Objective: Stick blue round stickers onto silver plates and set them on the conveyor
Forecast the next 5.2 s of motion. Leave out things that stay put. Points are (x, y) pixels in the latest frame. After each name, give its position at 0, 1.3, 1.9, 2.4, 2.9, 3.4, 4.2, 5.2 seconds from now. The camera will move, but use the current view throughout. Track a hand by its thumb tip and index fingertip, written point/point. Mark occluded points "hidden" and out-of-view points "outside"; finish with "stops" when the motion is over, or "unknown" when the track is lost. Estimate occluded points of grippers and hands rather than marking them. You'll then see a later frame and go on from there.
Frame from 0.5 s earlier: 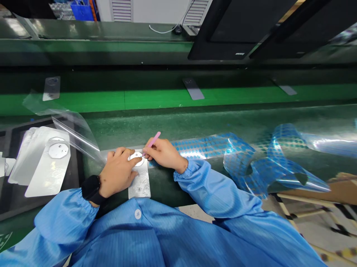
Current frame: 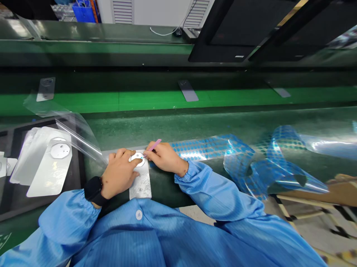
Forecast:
pink tweezers: (153, 146) (136, 68) (110, 141) (131, 117) (150, 130) (164, 143) (158, 146) (157, 145)
clear plastic backing film: (77, 135) (77, 135) (67, 147) (85, 146) (65, 136) (67, 136) (78, 132) (83, 135)
silver plate: (140, 176) (88, 88) stops
silver plate: (51, 167) (51, 167) (54, 160) (35, 172) (41, 169) stops
left hand: (135, 172)/(141, 162) outside/(2, 208) (55, 160)/(45, 151) (33, 146)/(33, 142) (125, 162)/(117, 164) (137, 160)/(136, 146) (136, 156)/(139, 147) (138, 148)/(136, 151)
right hand: (143, 152)/(146, 156) (130, 81)/(134, 81) (107, 149)/(108, 146) (123, 123)/(129, 131) (143, 128)/(140, 132) (151, 143)/(155, 145) (148, 147)/(149, 149) (147, 146)/(148, 150)

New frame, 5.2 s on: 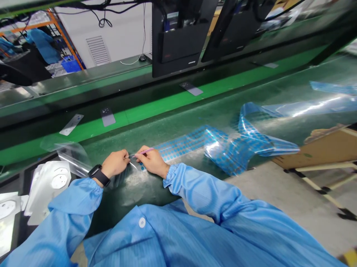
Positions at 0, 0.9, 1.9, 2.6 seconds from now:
pink tweezers: (142, 152) (139, 153) (142, 152) (141, 162)
strip of blue round stickers: (192, 141) (189, 142) (183, 138) (169, 132)
clear plastic backing film: (75, 157) (75, 168) (78, 170) (78, 172)
left hand: (128, 159)/(127, 162) (130, 161)/(129, 167) (130, 165)/(129, 171) (126, 160)/(127, 167)
right hand: (134, 155)/(136, 158) (132, 155)/(132, 158) (134, 152)/(134, 156) (137, 166)/(136, 171)

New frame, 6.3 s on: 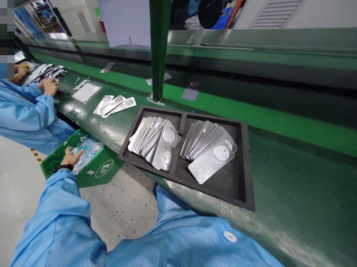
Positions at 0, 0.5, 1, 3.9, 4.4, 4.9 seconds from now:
strip of blue round stickers: hidden outside outside (267, 229) outside outside

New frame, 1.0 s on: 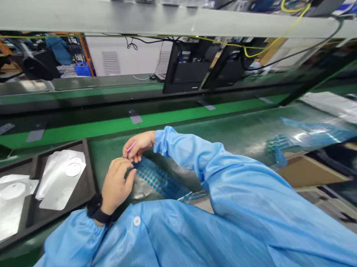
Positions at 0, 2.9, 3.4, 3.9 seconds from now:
pink tweezers: (131, 148) (234, 125) (258, 134) hidden
strip of blue round stickers: (162, 180) (163, 180) (179, 169) (196, 155)
right hand: (129, 160)/(126, 158) (217, 130)/(228, 126) (233, 139)/(246, 128) unknown

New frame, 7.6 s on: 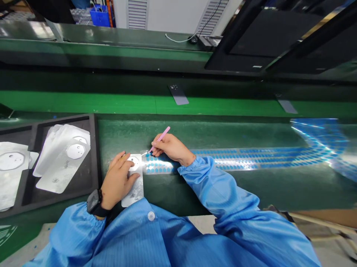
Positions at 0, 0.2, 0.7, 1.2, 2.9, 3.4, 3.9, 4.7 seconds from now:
pink tweezers: (160, 139) (159, 141) (150, 147) (149, 148) hidden hidden (154, 142) (159, 139)
silver plate: (133, 181) (133, 182) (133, 182) (133, 182) hidden hidden (130, 86) (46, 100)
silver plate: (62, 167) (62, 167) (62, 167) (62, 167) hidden hidden hidden (133, 183)
left hand: (135, 173)/(133, 167) (135, 174)/(133, 168) (136, 175)/(132, 175) (136, 174)/(133, 173) unknown
right hand: (147, 143)/(153, 146) (145, 145)/(151, 149) (137, 153)/(141, 157) (137, 153)/(140, 157) unknown

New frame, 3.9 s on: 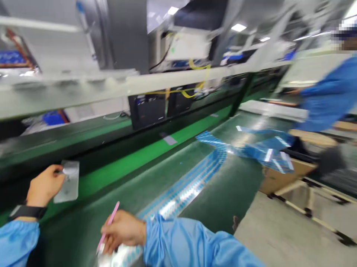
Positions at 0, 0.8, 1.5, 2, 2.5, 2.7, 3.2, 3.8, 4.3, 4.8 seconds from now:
pink tweezers: (109, 226) (115, 217) (111, 231) (105, 244) (105, 246) (106, 245) (107, 239) (108, 233) (107, 233) (116, 222)
silver plate: (68, 182) outside stops
silver plate: hidden outside outside outside outside outside outside outside (23, 202) (23, 202)
left hand: (55, 185)/(56, 182) outside outside outside outside outside outside outside/(82, 252) outside outside
right hand: (93, 233)/(103, 243) (110, 231)/(110, 236) (101, 247)/(108, 252) (97, 264)/outside (98, 265)/outside (98, 266)/outside (94, 259)/(101, 259) (96, 243)/(103, 248) (95, 246)/(102, 249) (107, 236)/(112, 238)

